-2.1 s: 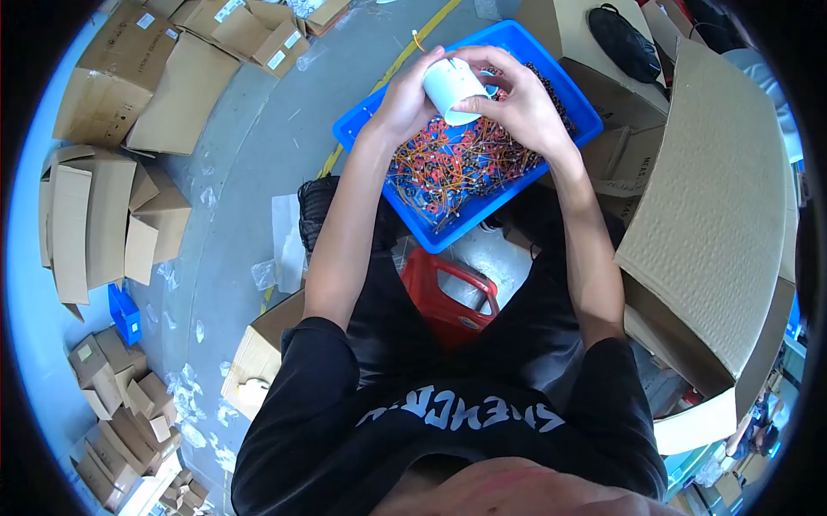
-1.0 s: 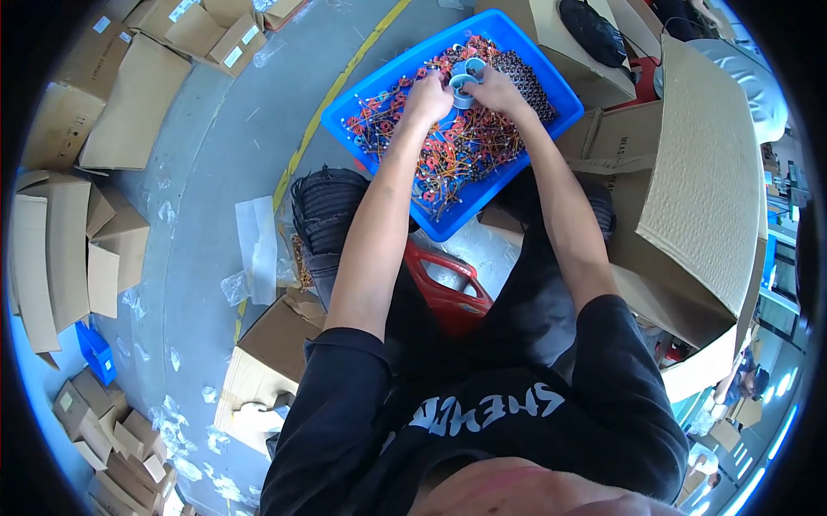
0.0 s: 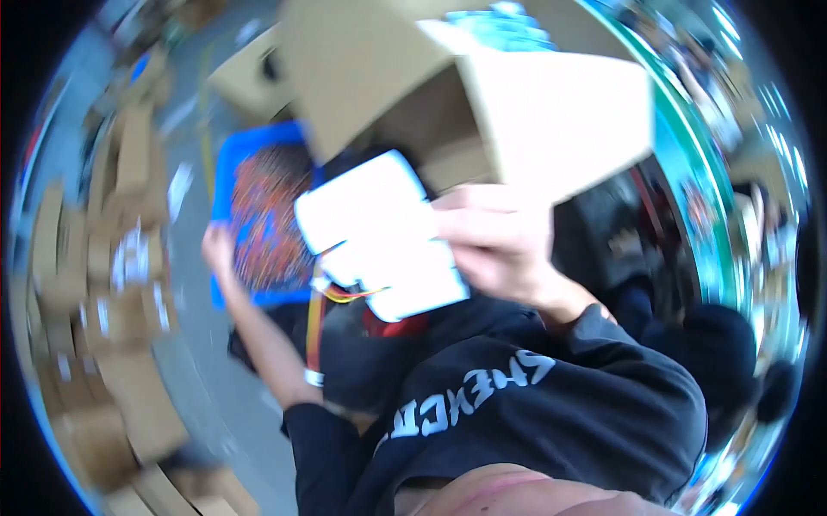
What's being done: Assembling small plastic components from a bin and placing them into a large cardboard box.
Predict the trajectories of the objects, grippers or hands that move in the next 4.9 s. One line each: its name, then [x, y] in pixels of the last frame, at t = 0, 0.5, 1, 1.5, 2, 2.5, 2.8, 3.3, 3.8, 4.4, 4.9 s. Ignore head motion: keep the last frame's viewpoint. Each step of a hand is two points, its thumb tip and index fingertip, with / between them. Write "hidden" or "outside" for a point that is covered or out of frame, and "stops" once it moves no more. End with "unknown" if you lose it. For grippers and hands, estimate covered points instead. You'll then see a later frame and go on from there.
pale blue plastic cup housing: [413, 275] [669, 146] hidden hidden hidden hidden hidden hidden hidden hidden hidden
pale blue plastic cup housing: [362, 210] [676, 137] hidden hidden hidden hidden hidden hidden hidden hidden hidden
pale blue plastic cup housing: hidden hidden hidden hidden hidden hidden [526, 36] [374, 265] [283, 177] [179, 221] [180, 225]
pale blue plastic cup housing: hidden hidden hidden hidden hidden hidden [500, 16] [379, 292] [241, 199] [236, 188] [235, 192]
left hand: [222, 224]/[226, 224] [226, 261]/[229, 265] [256, 253]/[260, 259] [269, 225]/[270, 221] [272, 230]/[272, 233] [278, 228]/[278, 233] [282, 223]/[282, 229] [267, 231]/[265, 234] [248, 250]/[249, 259] [163, 238]/[169, 209] [170, 250]/[168, 215]
right hand: [447, 220]/[424, 209] [682, 139]/[681, 138] [678, 111]/[681, 118] [522, 35]/[527, 31] [530, 35]/[533, 30] [507, 49]/[512, 46] [513, 18]/[511, 15] [411, 276]/[404, 259] [262, 174]/[260, 165] [260, 197]/[252, 197] [276, 205]/[279, 206]

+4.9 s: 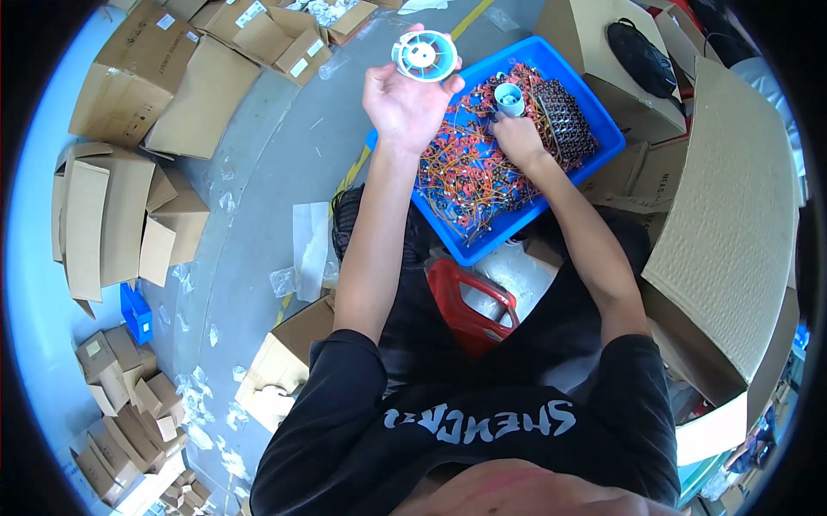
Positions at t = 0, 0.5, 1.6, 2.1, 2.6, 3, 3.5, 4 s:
pale blue plastic cup housing: [425, 55] [417, 61] [450, 73] [461, 77] [472, 85] [465, 99] stops
small round circuit board with orange wires: hidden hidden [552, 68] [535, 72] [494, 83] [479, 94] [482, 95] [479, 104]
left hand: [385, 65]/[422, 29] [371, 74]/[392, 35] [405, 68]/[444, 41] [416, 70]/[458, 45] [426, 63]/[482, 55] [436, 68]/[478, 66] [441, 70]/[482, 72] [444, 73]/[487, 80]
right hand: [500, 130]/[499, 132] [547, 120]/[540, 106] [550, 85]/[541, 52] [534, 87]/[525, 57] [495, 102]/[504, 80] [487, 112]/[495, 96] [492, 109]/[496, 93] [488, 116]/[489, 103]

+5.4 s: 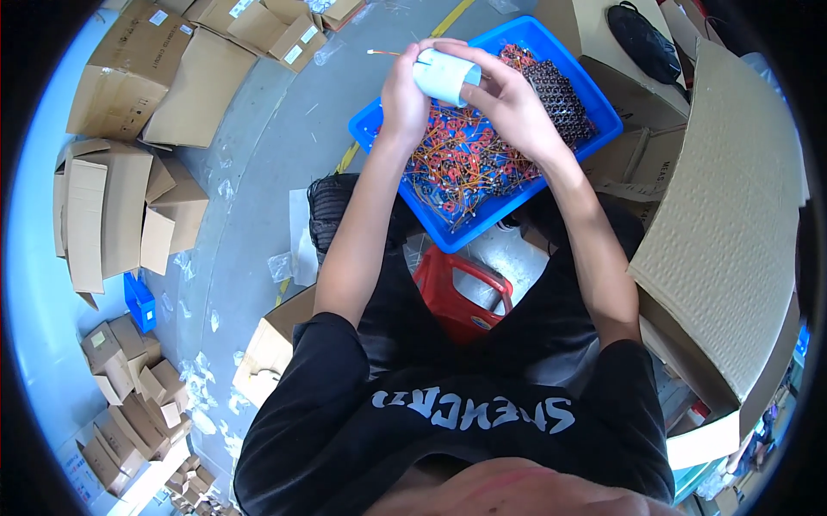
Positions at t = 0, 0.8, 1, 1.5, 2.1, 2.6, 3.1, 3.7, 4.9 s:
pale blue plastic cup housing: [446, 76] [469, 97] [452, 119] [460, 125] stops
pale blue plastic cup housing: [493, 85] [493, 85] [493, 85] [508, 88] [397, 67] [379, 69] [411, 56] [444, 67] [456, 79]
small round circuit board with orange wires: hidden [469, 97] [452, 119] [461, 124] stops
small round circuit board with orange wires: hidden hidden hidden hidden hidden hidden [497, 59] [483, 61] [453, 84]
left hand: [407, 37]/[447, 43] [463, 86]/[459, 80] [447, 106]/[443, 100] [457, 82]/[445, 75] [367, 39]/[394, 33] [369, 40]/[400, 35] [366, 60]/[401, 28] [386, 75]/[423, 33] [423, 56]/[468, 52]
right hand: [450, 84]/[446, 46] [481, 93]/[485, 83] [522, 87]/[526, 75] [514, 90]/[518, 83] [494, 128]/[488, 124] [520, 101]/[524, 92] [502, 75]/[508, 59] [486, 75]/[488, 62] [463, 94]/[463, 76]

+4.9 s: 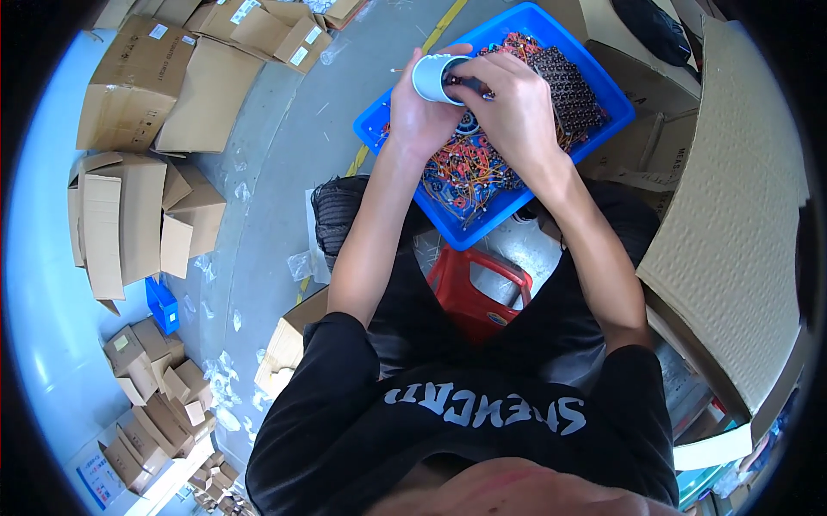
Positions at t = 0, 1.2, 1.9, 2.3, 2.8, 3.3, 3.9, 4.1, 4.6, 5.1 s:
pale blue plastic cup housing: [467, 121] [467, 121] [467, 121] [467, 121] [467, 121] [467, 121] [467, 121] [467, 121] [465, 119] [484, 100]
pale blue plastic cup housing: [441, 79] [426, 81] [436, 83] [426, 82] [438, 92] [450, 92] [465, 90] [459, 83] [449, 151] [476, 134]
small round circuit board with orange wires: [468, 119] [468, 119] [468, 119] [468, 119] [468, 119] [468, 119] [468, 119] [468, 119] [477, 109] [487, 98]
small round circuit board with orange wires: [451, 80] [435, 82] [450, 80] [434, 81] hidden hidden hidden hidden hidden hidden
left hand: [419, 53]/[466, 45] [405, 61]/[436, 50] [409, 54]/[449, 55] [402, 54]/[440, 53] [402, 48]/[456, 59] [417, 49]/[441, 56] [450, 61]/[444, 59] [453, 62]/[451, 54] [456, 129]/[450, 120] [392, 62]/[409, 62]
right hand: [462, 90]/[460, 72] [450, 95]/[445, 75] [463, 93]/[456, 82] [451, 94]/[444, 80] [434, 105]/[439, 65] [457, 108]/[444, 62] [468, 98]/[469, 70] [468, 88]/[467, 62] [462, 133]/[471, 122] [492, 125]/[492, 117]

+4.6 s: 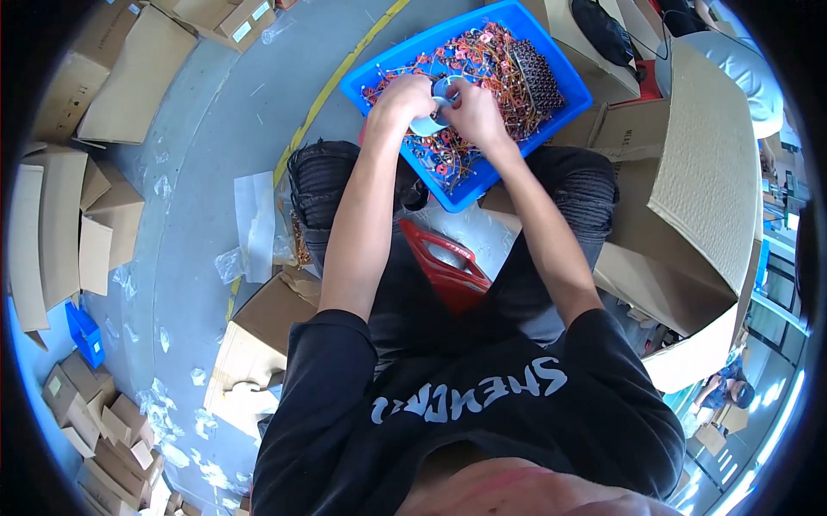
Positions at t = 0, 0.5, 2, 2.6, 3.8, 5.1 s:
pale blue plastic cup housing: [447, 90] [473, 75] [704, 367] hidden hidden hidden
pale blue plastic cup housing: [428, 120] [462, 104] [696, 376] hidden hidden hidden
pale blue plastic cup housing: hidden hidden hidden hidden [478, 96] [416, 2]
left hand: [436, 100]/[427, 92] [401, 24]/[410, 29] [380, 84]/[377, 93] [418, 84]/[410, 90] [411, 58]/[413, 62] outside
right hand: [443, 104]/[451, 94] [477, 98]/[477, 90] [694, 376]/[692, 381] [705, 261]/[704, 252] [498, 82]/[488, 72] [484, 48]/[475, 43]

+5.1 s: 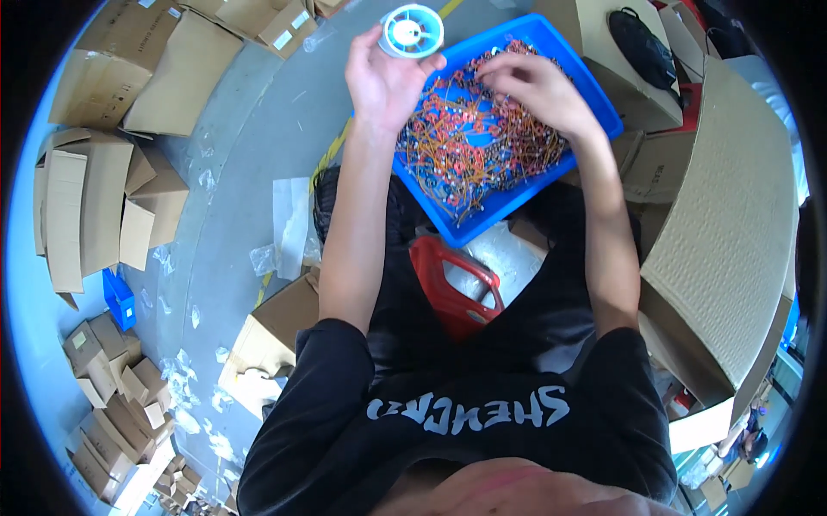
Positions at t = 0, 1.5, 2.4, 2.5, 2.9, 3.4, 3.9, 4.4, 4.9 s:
pale blue plastic cup housing: [412, 32] [448, 37] [443, 36] [444, 34] [447, 59] [430, 59] [437, 62] [429, 64] [424, 63]
small round circuit board with orange wires: hidden [514, 51] [483, 61] [483, 52] [461, 60] [449, 58] [454, 63] [451, 67] [443, 67]
left hand: [364, 25]/[411, 9] [405, 34]/[449, 17] [401, 27]/[438, 16] [404, 29]/[446, 13] [425, 40]/[462, 29] [402, 42]/[433, 28] [405, 39]/[437, 27] [400, 35]/[439, 26] [391, 37]/[424, 24]
right hand: [491, 78]/[485, 71] [513, 61]/[523, 42] [481, 77]/[490, 52] [484, 68]/[494, 47] [461, 63]/[470, 52] [455, 71]/[463, 52] [465, 78]/[461, 60] [453, 82]/[465, 61] [449, 78]/[460, 60]

